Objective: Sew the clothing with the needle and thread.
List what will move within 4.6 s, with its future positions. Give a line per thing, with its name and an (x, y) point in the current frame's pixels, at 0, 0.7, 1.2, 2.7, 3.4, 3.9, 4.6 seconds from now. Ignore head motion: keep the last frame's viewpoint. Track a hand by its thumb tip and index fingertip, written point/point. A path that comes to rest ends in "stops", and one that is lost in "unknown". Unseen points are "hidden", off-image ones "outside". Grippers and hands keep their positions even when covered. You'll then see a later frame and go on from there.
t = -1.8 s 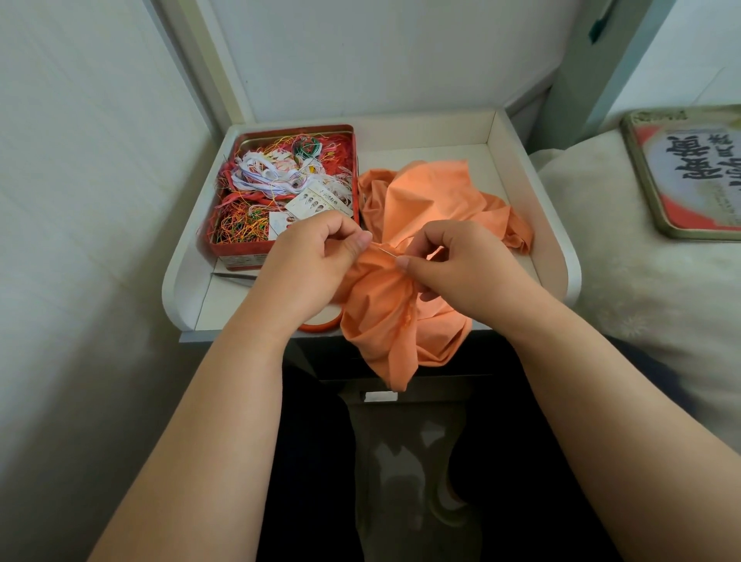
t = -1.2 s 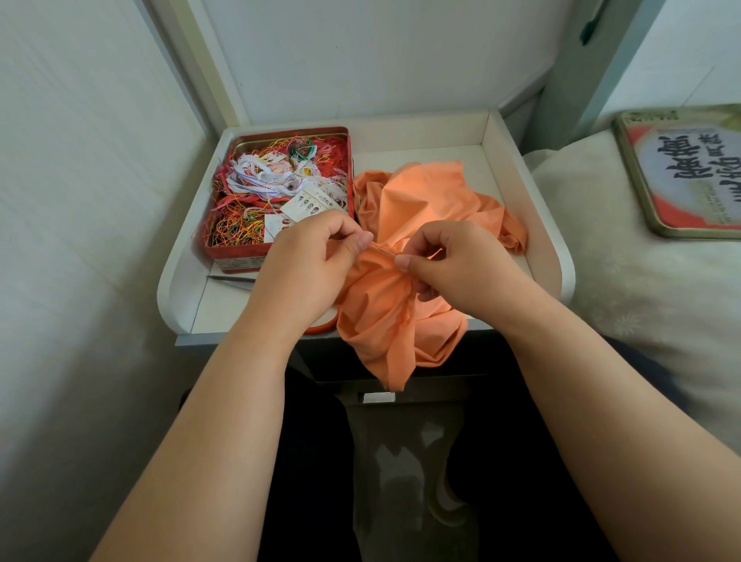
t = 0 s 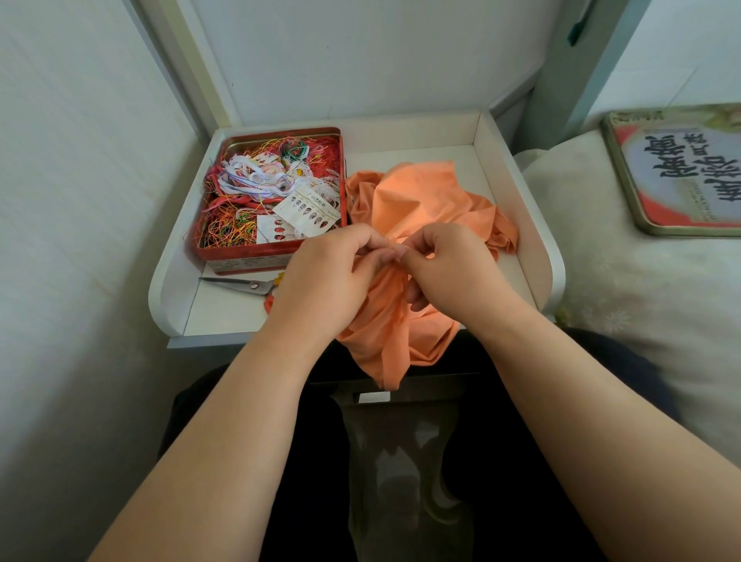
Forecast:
orange garment: (397, 276) (399, 284) (406, 279) (417, 271) (411, 272) (399, 276) (387, 276)
sewing needle with orange thread: (394, 248) (396, 231) (426, 198) (523, 137) (520, 141) (379, 239) (369, 248)
left hand: (389, 246)/(393, 246) (390, 254)/(401, 252) (402, 253)/(405, 253) (413, 276)/(419, 304) (417, 291)/(416, 322) (378, 247)/(371, 262) (356, 246)/(352, 241)
right hand: (395, 244)/(400, 262) (395, 240)/(406, 218) (415, 204)/(407, 230) (514, 145)/(498, 170) (516, 150)/(500, 175) (384, 236)/(381, 266) (375, 251)/(368, 271)

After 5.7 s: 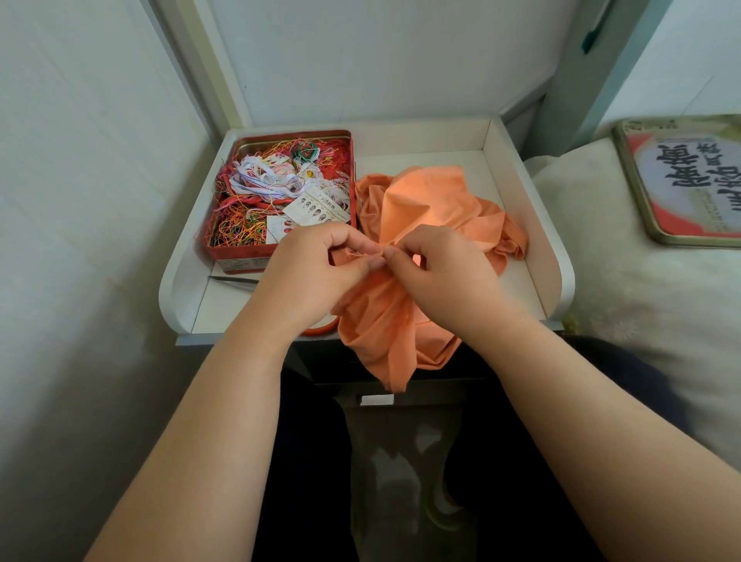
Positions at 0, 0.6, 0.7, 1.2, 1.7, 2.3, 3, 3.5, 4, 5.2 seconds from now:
orange garment: (401, 280) (400, 286) (401, 285) (404, 279) (410, 276) (413, 278) (429, 278) (429, 271) (435, 272) (403, 286)
sewing needle with orange thread: (383, 251) (384, 247) (385, 244) (390, 232) (432, 194) (404, 216) (449, 180) (506, 187) (542, 146) (381, 261)
left hand: (385, 257)/(381, 254) (370, 234)/(381, 230) (375, 236)/(383, 231) (384, 240)/(393, 237) (388, 244)/(394, 245) (398, 250)/(405, 249) (427, 262)/(424, 266) (392, 229)/(401, 239) (434, 275)/(434, 281) (361, 235)/(381, 225)
right hand: (386, 246)/(397, 272) (376, 261)/(373, 290) (382, 251)/(379, 286) (390, 237)/(387, 267) (431, 189)/(435, 230) (414, 207)/(410, 230) (445, 182)/(428, 211) (514, 166)/(506, 180) (529, 147)/(522, 167) (379, 261)/(384, 274)

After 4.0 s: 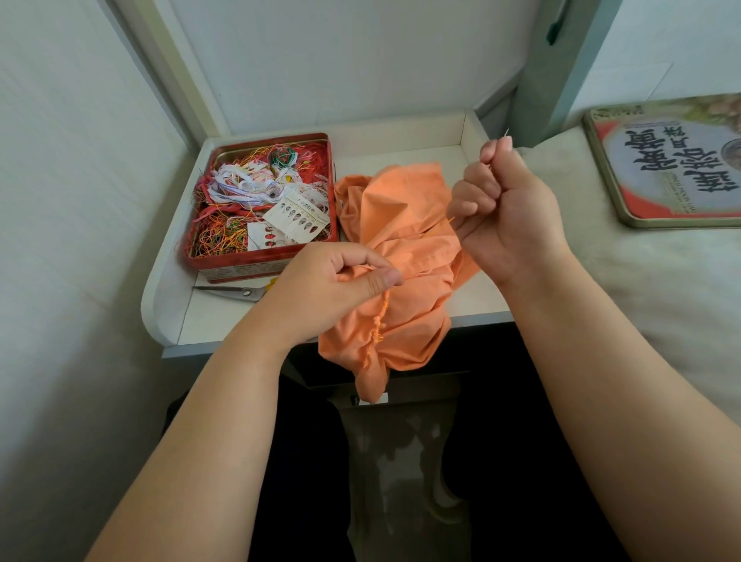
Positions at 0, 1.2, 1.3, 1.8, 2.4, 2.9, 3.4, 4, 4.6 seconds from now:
orange garment: (408, 269) (380, 285) (379, 288) (380, 288) (379, 279) (378, 279) (380, 278) (388, 276) (392, 278)
sewing needle with orange thread: (505, 139) (356, 262) (353, 264) (359, 262) (365, 253) (357, 242) (360, 241) (384, 218) (405, 216)
left hand: (406, 272)/(408, 278) (335, 237)/(353, 226) (334, 238)/(352, 227) (337, 240)/(350, 235) (352, 243)/(351, 245) (355, 242)/(359, 242) (347, 232)/(347, 235) (379, 247)/(384, 248) (382, 259)/(387, 256)
right hand: (494, 141)/(487, 161) (353, 262)/(361, 274) (351, 266)/(358, 277) (359, 264)/(367, 278) (372, 250)/(381, 272) (358, 235)/(376, 272) (371, 236)/(361, 281) (378, 219)/(375, 257) (403, 221)/(403, 242)

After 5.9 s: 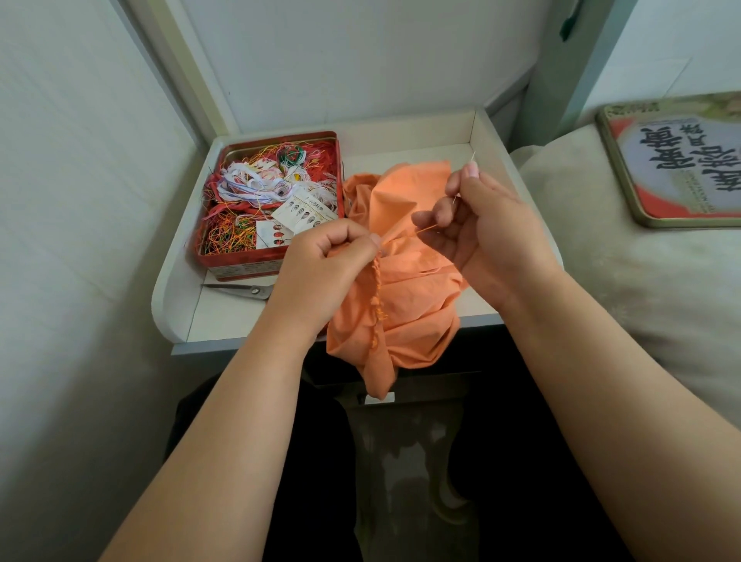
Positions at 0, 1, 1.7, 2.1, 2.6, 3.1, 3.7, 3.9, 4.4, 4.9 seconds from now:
orange garment: (403, 271) (412, 270) (399, 275) (392, 280) (387, 277) (380, 280) (386, 279) stops
sewing needle with orange thread: (471, 162) (525, 142) (402, 214) (367, 249) (365, 238) (357, 250) (363, 239) (363, 241) (391, 238) (367, 237)
left hand: (376, 238)/(384, 255) (402, 262)/(406, 276) (361, 242)/(382, 227) (353, 222)/(357, 197) (344, 225)/(336, 223) (342, 228)/(339, 209) (352, 225)/(344, 196) (353, 225)/(345, 195) (388, 238)/(380, 200) (365, 230)/(367, 233)
right hand: (465, 167)/(447, 190) (516, 150)/(502, 170) (408, 213)/(393, 242) (366, 254)/(355, 281) (373, 247)/(372, 278) (372, 259)/(379, 277) (374, 252)/(382, 280) (374, 252)/(383, 282) (392, 237)/(411, 274) (368, 236)/(390, 281)

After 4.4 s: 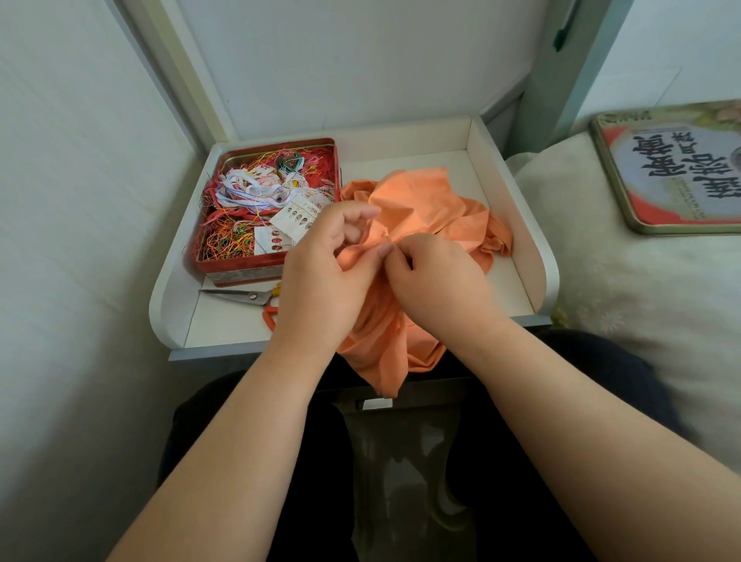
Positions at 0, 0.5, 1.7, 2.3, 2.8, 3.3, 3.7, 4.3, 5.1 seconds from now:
orange garment: (389, 283) (387, 283) (397, 282) (400, 282) (407, 284) (413, 278) (417, 274) (410, 276) (378, 286)
sewing needle with orange thread: (388, 245) (363, 244) (400, 214) (392, 232) (438, 180) (480, 167) (491, 169) (482, 158) (358, 251)
left hand: (385, 244)/(376, 207) (361, 237)/(364, 239) (366, 243)/(375, 246) (384, 256)/(390, 261) (400, 268)/(410, 281) (410, 259)/(407, 289) (423, 295)/(424, 305) (398, 272)/(405, 287) (335, 222)/(345, 223)
right hand: (388, 244)/(407, 280) (365, 243)/(386, 287) (406, 199)/(401, 249) (392, 219)/(381, 241) (436, 181)/(422, 207) (478, 166)/(452, 185) (484, 171)/(479, 182) (484, 161)/(464, 185) (360, 259)/(362, 268)

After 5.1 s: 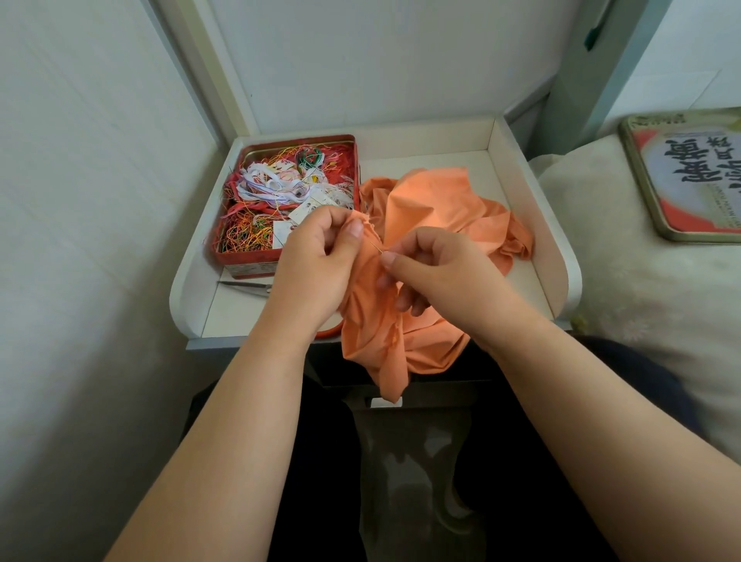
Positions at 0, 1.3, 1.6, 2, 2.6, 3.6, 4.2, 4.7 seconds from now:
orange garment: (398, 284) (402, 281) (409, 282) (403, 282) (411, 280) (417, 280) (424, 283) (433, 279)
sewing needle with orange thread: (380, 248) (385, 250) (406, 247) (389, 241) (401, 231) (427, 204) (449, 185) (481, 169)
left hand: (357, 218)/(367, 220) (363, 222)/(368, 226) (408, 243)/(400, 237) (380, 239)/(384, 233) (394, 243)/(401, 236) (395, 241)/(406, 243) (423, 265)/(424, 275) (439, 285)/(442, 295)
right hand: (381, 256)/(383, 265) (388, 262)/(387, 270) (401, 244)/(396, 255) (389, 243)/(384, 252) (402, 225)/(406, 267) (427, 197)/(417, 225) (445, 188)/(434, 218) (475, 171)/(452, 193)

